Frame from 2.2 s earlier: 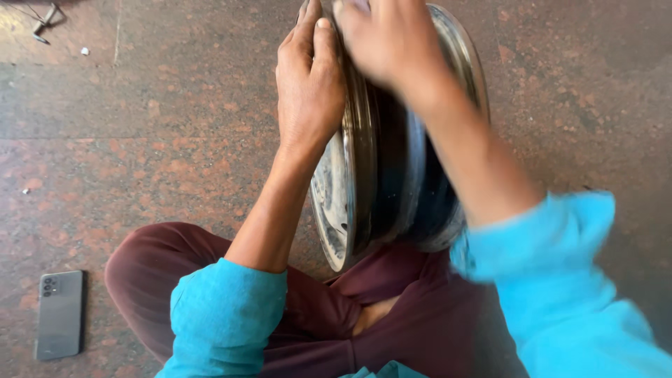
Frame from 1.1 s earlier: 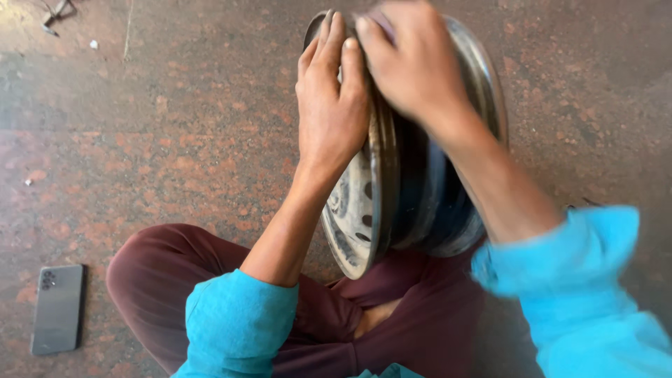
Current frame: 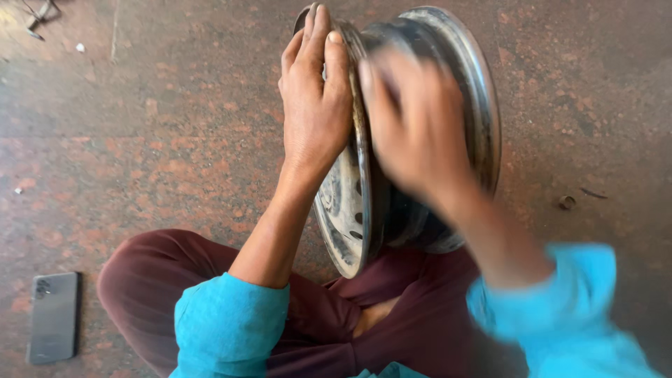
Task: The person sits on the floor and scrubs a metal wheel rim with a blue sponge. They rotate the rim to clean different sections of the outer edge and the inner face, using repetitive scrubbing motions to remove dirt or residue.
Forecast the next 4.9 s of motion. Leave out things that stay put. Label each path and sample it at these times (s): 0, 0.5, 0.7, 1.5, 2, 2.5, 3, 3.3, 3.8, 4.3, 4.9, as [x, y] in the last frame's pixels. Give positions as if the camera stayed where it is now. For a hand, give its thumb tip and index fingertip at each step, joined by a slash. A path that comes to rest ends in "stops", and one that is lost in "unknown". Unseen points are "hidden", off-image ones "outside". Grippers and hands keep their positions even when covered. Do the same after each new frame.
metal wheel rim: [401, 136] [399, 134] [397, 132] [403, 144] [402, 147] [404, 150] [403, 147] [403, 142] [400, 149] [406, 161] [349, 159]
folded purple sandpaper piece: [387, 85] [385, 75] [385, 72] [386, 60] [380, 45] [382, 30] [370, 28] [398, 113] [407, 60] [415, 15] [461, 60]
left hand: [335, 40]/[319, 4] [337, 44]/[320, 8] [337, 46]/[323, 10] [343, 43]/[331, 11] [348, 62]/[333, 21] [355, 73]/[337, 27] [353, 72]/[333, 27] [349, 69]/[331, 26] [345, 45]/[332, 10] [354, 47]/[343, 14] [390, 46]/[392, 14]
right hand: [370, 82]/[370, 94] [367, 74]/[368, 83] [376, 98]/[371, 102] [372, 61]/[372, 75] [366, 48]/[368, 61] [363, 30]/[371, 56] [357, 29]/[362, 52] [380, 90]/[375, 98] [376, 90]/[373, 99] [417, 4]/[412, 25] [453, 63]/[455, 66]

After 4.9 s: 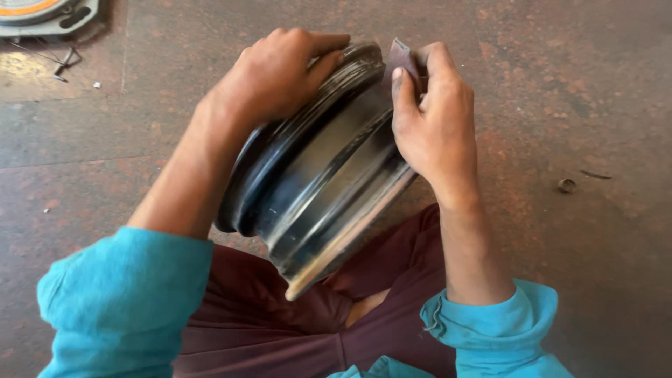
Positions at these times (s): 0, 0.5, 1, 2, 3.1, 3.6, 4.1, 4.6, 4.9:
metal wheel rim: [320, 168] [331, 169] [312, 158] [322, 163] [319, 162] [324, 161] [334, 159] [328, 161] [320, 165]
folded purple sandpaper piece: [405, 65] [425, 102] [412, 90] [357, 90] [426, 95] [432, 92] [439, 88] [409, 82] [440, 88]
left hand: [340, 61]/[342, 33] [331, 78]/[314, 75] [325, 85]/[296, 63] [356, 125]/[323, 73] [348, 130]/[312, 79] [353, 126]/[318, 77] [362, 122]/[325, 77] [350, 124]/[314, 78] [337, 128]/[301, 80]
right hand: [398, 68]/[401, 71] [408, 108]/[406, 93] [395, 95]/[405, 92] [359, 94]/[367, 92] [395, 100]/[410, 94] [398, 93]/[414, 87] [404, 94]/[422, 92] [377, 88]/[391, 88] [407, 94]/[421, 94]

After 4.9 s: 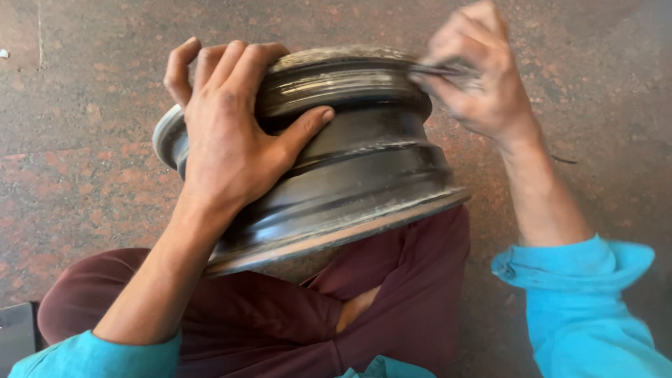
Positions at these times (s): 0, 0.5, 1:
left hand: [331, 114]/[287, 53] [337, 117]/[294, 55] [342, 119]/[306, 54]
right hand: [404, 75]/[420, 75] [406, 79]/[424, 76] [411, 81]/[435, 72]

